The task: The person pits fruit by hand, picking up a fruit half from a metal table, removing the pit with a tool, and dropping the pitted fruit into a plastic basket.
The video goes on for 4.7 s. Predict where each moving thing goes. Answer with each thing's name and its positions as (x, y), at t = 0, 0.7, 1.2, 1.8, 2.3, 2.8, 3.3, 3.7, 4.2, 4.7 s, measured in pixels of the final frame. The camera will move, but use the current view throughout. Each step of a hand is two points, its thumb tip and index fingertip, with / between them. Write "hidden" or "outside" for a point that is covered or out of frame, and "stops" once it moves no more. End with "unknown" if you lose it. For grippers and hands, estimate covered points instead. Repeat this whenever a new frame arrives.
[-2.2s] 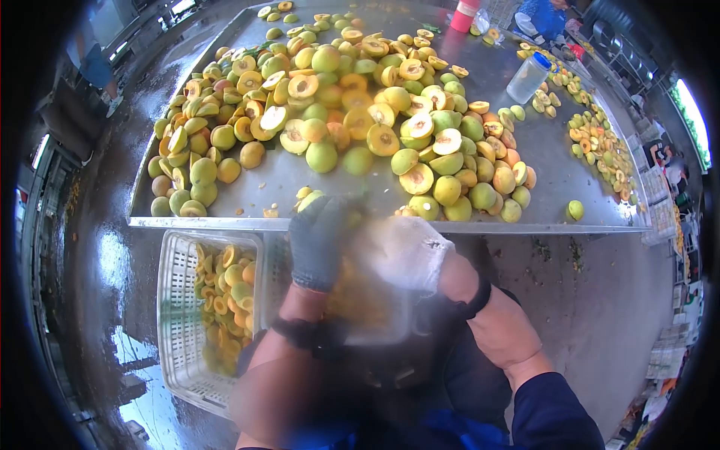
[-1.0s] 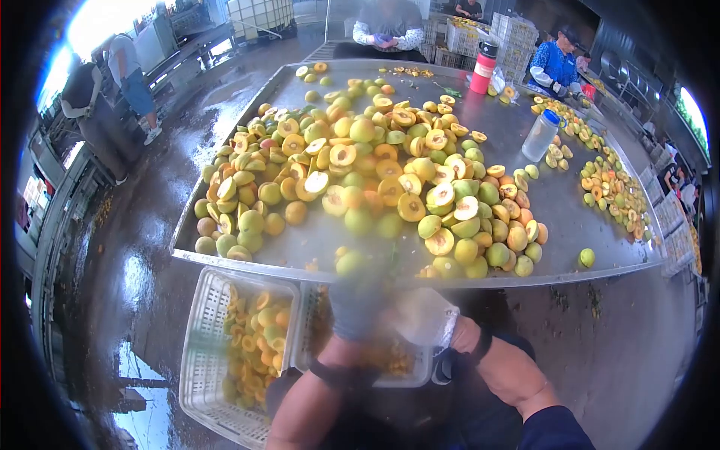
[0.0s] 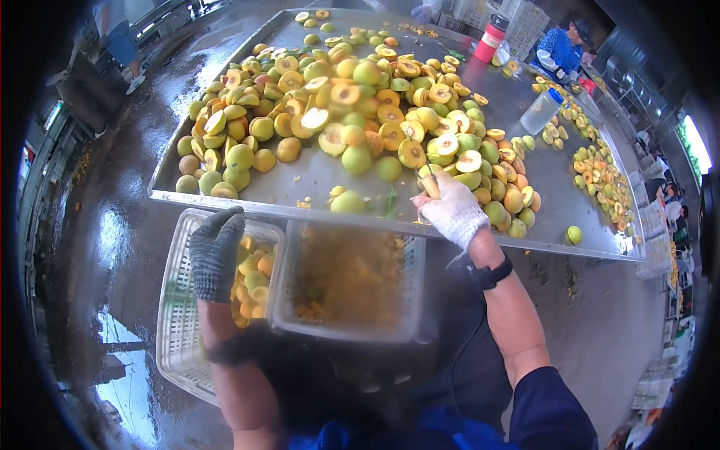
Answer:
yellow-green fruit half: (434, 188) (365, 194) (369, 208) (373, 214) (353, 203) (355, 202) (357, 212) (353, 214) (353, 217) (349, 207)
small pitting tool: (429, 183) (389, 173) (400, 201) (411, 190) (391, 202) (375, 208) (372, 215) (371, 215) (371, 220) (374, 211)
left hand: (239, 219)/(239, 210) (312, 194)/(322, 180) (346, 190)/(363, 182) (351, 192)/(369, 190) (323, 182)/(359, 182) (355, 195)/(356, 187) (352, 209)/(362, 194) (347, 208)/(355, 199) (341, 209)/(353, 201) (346, 204)/(348, 187)
right hand: (418, 198)/(428, 183) (377, 188)/(364, 176) (383, 220)/(377, 189) (394, 202)/(397, 182) (390, 215)/(395, 200) (364, 223)/(376, 215) (362, 235)/(376, 226) (360, 236)/(372, 222) (359, 238)/(373, 227) (357, 225)/(370, 216)

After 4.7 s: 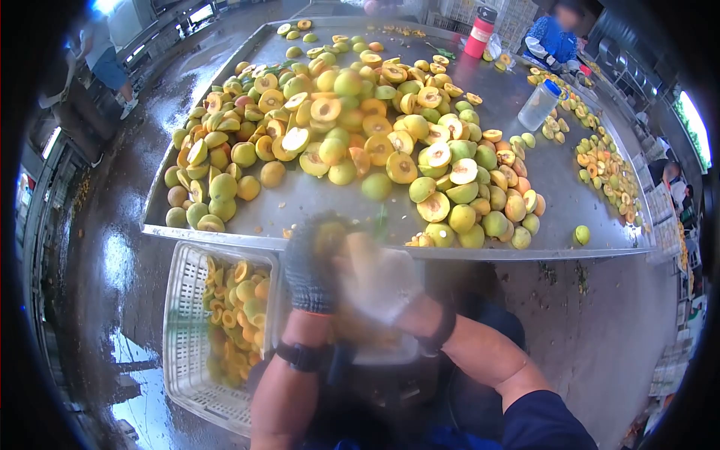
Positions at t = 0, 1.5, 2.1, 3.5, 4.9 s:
yellow-green fruit half: (330, 238) (349, 244) (352, 246) hidden (289, 264)
small pitting tool: (356, 243) (362, 247) (361, 250) hidden (400, 250)
left hand: (328, 234)/(329, 216) (354, 239)/(356, 227) (359, 247)/(362, 229) (357, 236)/(361, 232) (288, 241)/(299, 234)
right hand: (338, 261)/(351, 249) (359, 271)/(367, 255) (349, 270)/(352, 262) (364, 278)/(370, 270) (389, 266)/(398, 251)

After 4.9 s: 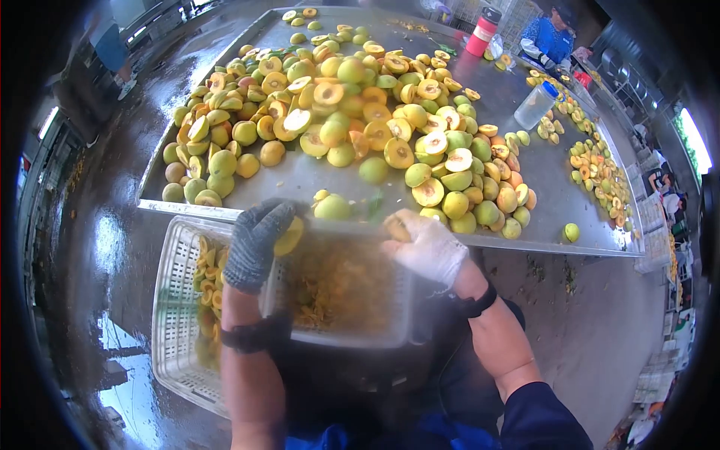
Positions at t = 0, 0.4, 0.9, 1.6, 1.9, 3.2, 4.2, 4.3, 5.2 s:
green fruit half: (333, 209) (319, 207) (313, 195) (347, 208) (350, 210) (336, 204) (348, 218) (347, 211) (348, 209)
small pitting tool: (396, 228) (371, 200) (344, 172) (377, 196) (379, 191) (359, 207) hidden hidden hidden
left hand: (289, 212)/(299, 207) (250, 213)/(249, 209) (296, 194)/(293, 182) (335, 199)/(341, 192) (357, 202)/(362, 192) (338, 193)/(341, 180) (357, 219)/(354, 201) (358, 220)/(356, 199) (358, 207)/(354, 197)
right hand: (385, 243)/(394, 230) (321, 213)/(337, 199) (341, 195)/(345, 173) (362, 196)/(361, 204) (357, 202)/(367, 193) (359, 228)/(362, 210) (350, 247)/(367, 238) (353, 241)/(371, 235) (352, 236)/(358, 235)

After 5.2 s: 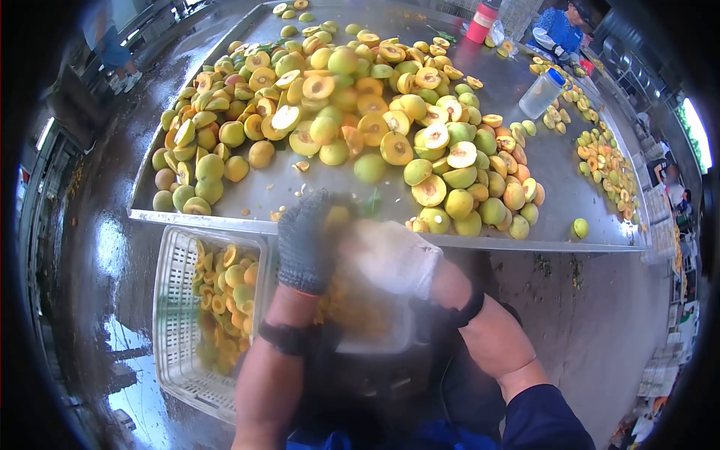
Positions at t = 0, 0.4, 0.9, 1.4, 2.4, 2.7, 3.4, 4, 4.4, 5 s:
green fruit half: (336, 219) (341, 232) (346, 218) (318, 222) hidden hidden hidden hidden hidden hidden
green fruit half: (369, 168) (369, 168) (369, 168) (369, 168) (355, 158) (335, 231) (351, 219) (335, 211) (324, 222) (326, 220)
small pitting tool: hidden hidden hidden (338, 243) (362, 151) (360, 210) (379, 203) (367, 221) (351, 231) (343, 230)
left hand: (348, 215)/(344, 203) (369, 249)/(354, 217) (344, 215)/(344, 199) (283, 194)/(318, 189) (258, 210)/(259, 196) (317, 206)/(339, 192) (357, 206)/(358, 190) (326, 196)/(338, 186) (304, 203)/(326, 197) (325, 207)/(331, 193)
right hand: (342, 248)/(351, 244) (345, 262)/(358, 256) (345, 243)/(352, 254) (341, 263)/(330, 259) (355, 174)/(368, 157) (351, 219)/(346, 216) (378, 216)/(386, 200) (347, 236)/(359, 231) (333, 251)/(349, 242) (330, 252)/(344, 241)

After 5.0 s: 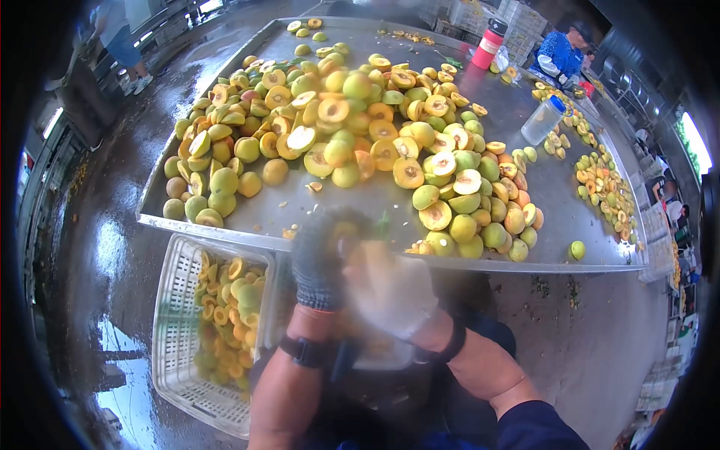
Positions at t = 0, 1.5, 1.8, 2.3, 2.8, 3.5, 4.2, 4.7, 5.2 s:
green fruit half: (343, 240) (341, 237) (346, 240) (361, 246) (355, 241) (343, 241) (363, 239) (378, 237) (379, 234)
small pitting tool: (360, 250) (363, 253) (362, 258) (375, 256) (376, 254) (364, 252) hidden hidden hidden
left hand: (344, 228)/(348, 214) (330, 223)/(344, 215) (334, 226)/(345, 220) (359, 230)/(361, 223) (352, 227)/(356, 220) (341, 227)/(346, 219) (371, 238)/(378, 241) (390, 232)/(391, 221) (372, 225)/(373, 217)
right hand: (347, 270)/(361, 261) (337, 273)/(354, 260) (342, 276)/(355, 264) (355, 271)/(367, 269) (356, 278)/(363, 267) (344, 267)/(362, 259) (367, 276)/(371, 285) (391, 255)/(381, 272) (368, 248)/(365, 250)

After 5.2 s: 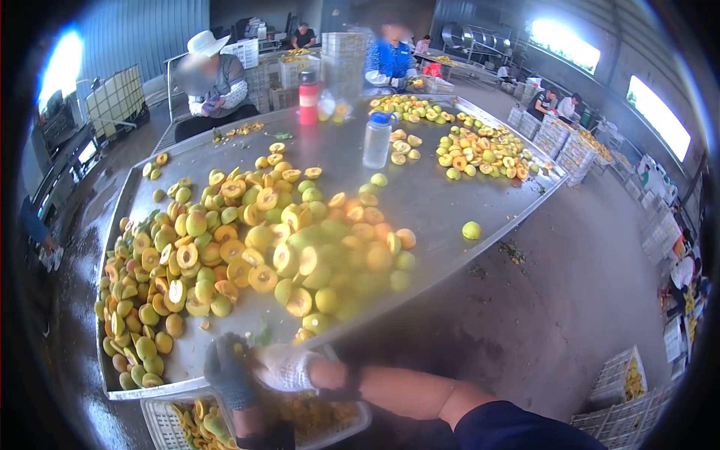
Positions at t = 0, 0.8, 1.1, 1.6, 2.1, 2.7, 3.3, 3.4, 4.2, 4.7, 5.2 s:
green fruit half: (242, 351) (244, 336) (253, 349) hidden hidden (260, 337) (249, 353) (248, 355) hidden hidden (245, 379)
small pitting tool: hidden hidden hidden hidden hidden (272, 344) (264, 358) (263, 360) hidden hidden hidden
left hand: (237, 345)/(234, 339) (229, 331)/(238, 318) (242, 335)/(242, 330) (255, 336)/(256, 331) (263, 337)/(271, 342) (245, 327)/(254, 315) (224, 337)/(242, 337) (224, 339)/(240, 337) (271, 349)/(275, 346) (271, 357)/(268, 350) (228, 367)/(239, 349)
right hand: (249, 361)/(252, 362) (253, 352)/(264, 349) (256, 363)/(267, 354) (265, 360)/(269, 357) (269, 370)/(270, 369) (269, 359)/(278, 362) (256, 374)/(262, 368) (259, 378)/(254, 366) (294, 389)/(287, 378) (297, 399)/(307, 391) (314, 400)/(316, 395)

